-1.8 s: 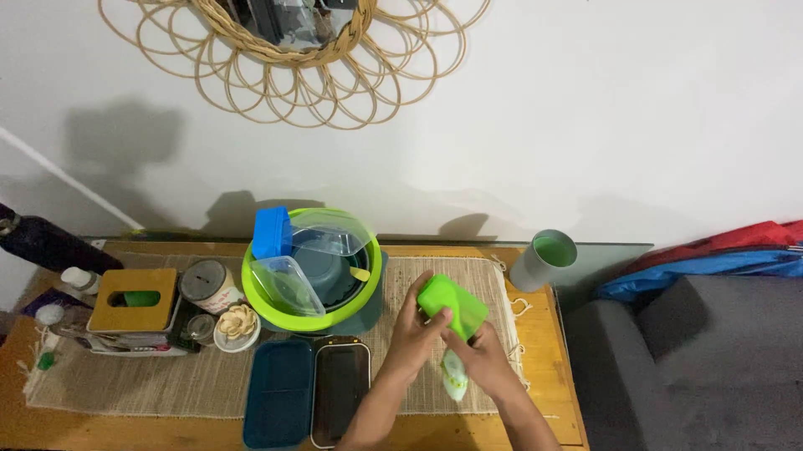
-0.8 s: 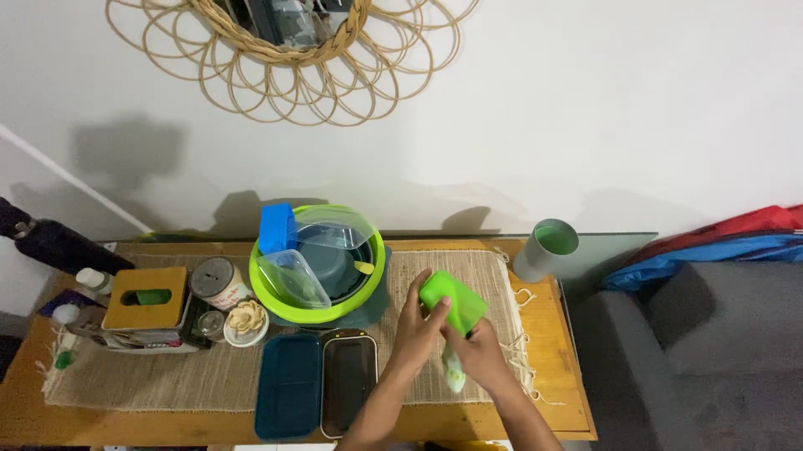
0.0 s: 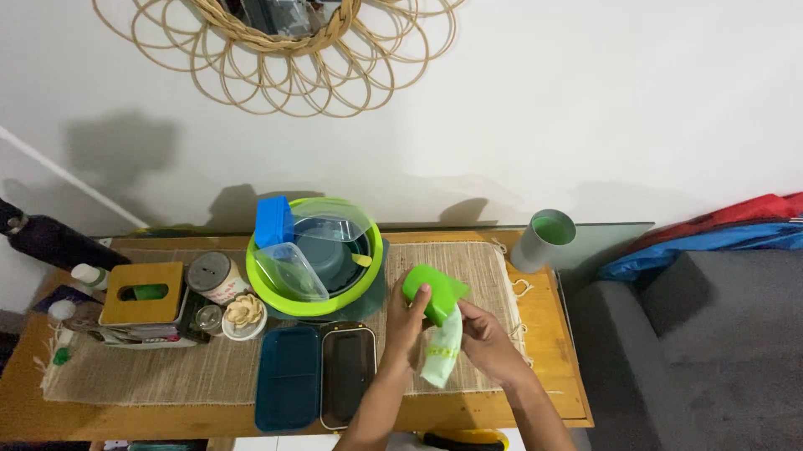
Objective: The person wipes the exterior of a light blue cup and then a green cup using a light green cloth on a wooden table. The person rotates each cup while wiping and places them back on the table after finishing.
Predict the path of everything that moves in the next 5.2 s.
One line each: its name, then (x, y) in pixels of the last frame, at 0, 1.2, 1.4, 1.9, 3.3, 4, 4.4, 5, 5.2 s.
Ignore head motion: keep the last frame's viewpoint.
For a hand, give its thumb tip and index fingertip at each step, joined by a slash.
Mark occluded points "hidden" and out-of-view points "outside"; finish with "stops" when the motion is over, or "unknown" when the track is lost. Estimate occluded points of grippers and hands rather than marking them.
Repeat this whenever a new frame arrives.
green plastic cup: (434, 293) (442, 284) (442, 284) (444, 288) (437, 301) (431, 309) (437, 307) (460, 301) (476, 294)
light green cloth: (442, 350) (443, 320) (437, 320) (439, 324) (435, 337) (428, 345) (431, 345) (452, 338) (470, 331)
left hand: (424, 288)/(418, 271) (428, 277)/(426, 261) (424, 277)/(427, 258) (424, 284)/(424, 259) (418, 299)/(419, 274) (405, 290)/(424, 282) (415, 295)/(428, 280) (441, 282)/(451, 279) (459, 291)/(463, 269)
right hand: (443, 330)/(432, 301) (442, 318)/(440, 319) (437, 317)/(439, 324) (433, 323)/(434, 328) (430, 335)/(427, 326) (428, 341)/(423, 341) (435, 339)/(427, 336) (457, 330)/(451, 332) (468, 326)/(465, 331)

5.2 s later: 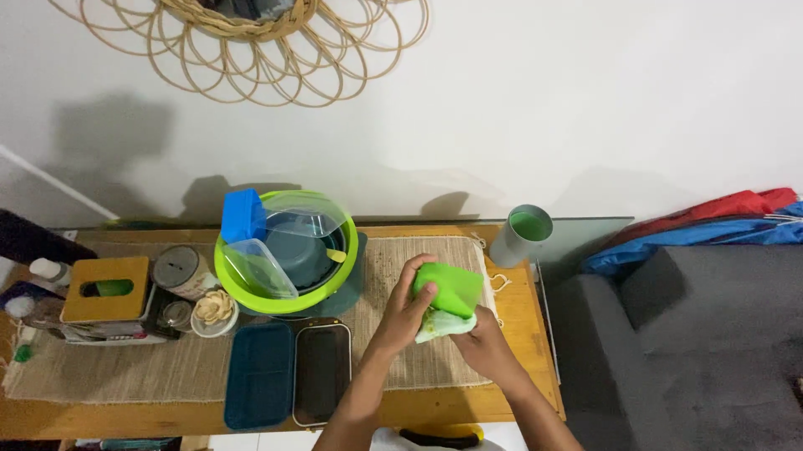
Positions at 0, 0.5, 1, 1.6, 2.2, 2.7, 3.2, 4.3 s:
left hand: (431, 285)/(437, 262) (440, 278)/(448, 259) (443, 276)/(445, 244) (436, 271)/(433, 244) (447, 287)/(440, 252) (452, 293)/(445, 258) (447, 289)/(443, 257) (448, 286)/(446, 265)
right hand: (441, 320)/(438, 324) (449, 317)/(447, 323) (451, 314)/(449, 322) (448, 313)/(439, 301) (455, 320)/(444, 307) (455, 326)/(443, 311) (451, 326)/(438, 311) (455, 324)/(451, 327)

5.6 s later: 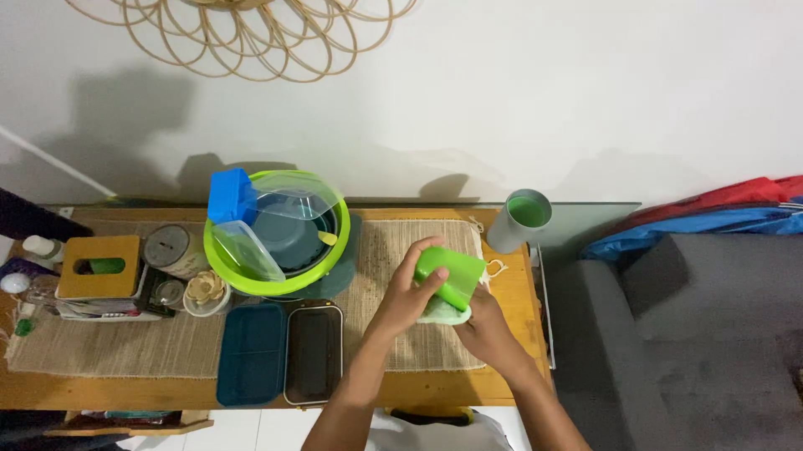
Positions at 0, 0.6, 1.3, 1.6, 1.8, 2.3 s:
green plastic cup: (449, 276) (447, 276) (429, 263) (465, 257) (488, 242) (530, 197)
light green cloth: (443, 313) (452, 308) (469, 317) (477, 307) (498, 292) (539, 240)
left hand: (442, 271)/(440, 242) (440, 283)/(432, 249) (418, 275)/(402, 257) (468, 288)/(440, 246) (487, 269)/(462, 226) (527, 224)/(510, 179)
right hand: (453, 311)/(440, 300) (452, 312)/(444, 299) (474, 307)/(473, 286) (489, 296)/(492, 264) (510, 282)/(510, 253) (550, 236)/(556, 199)

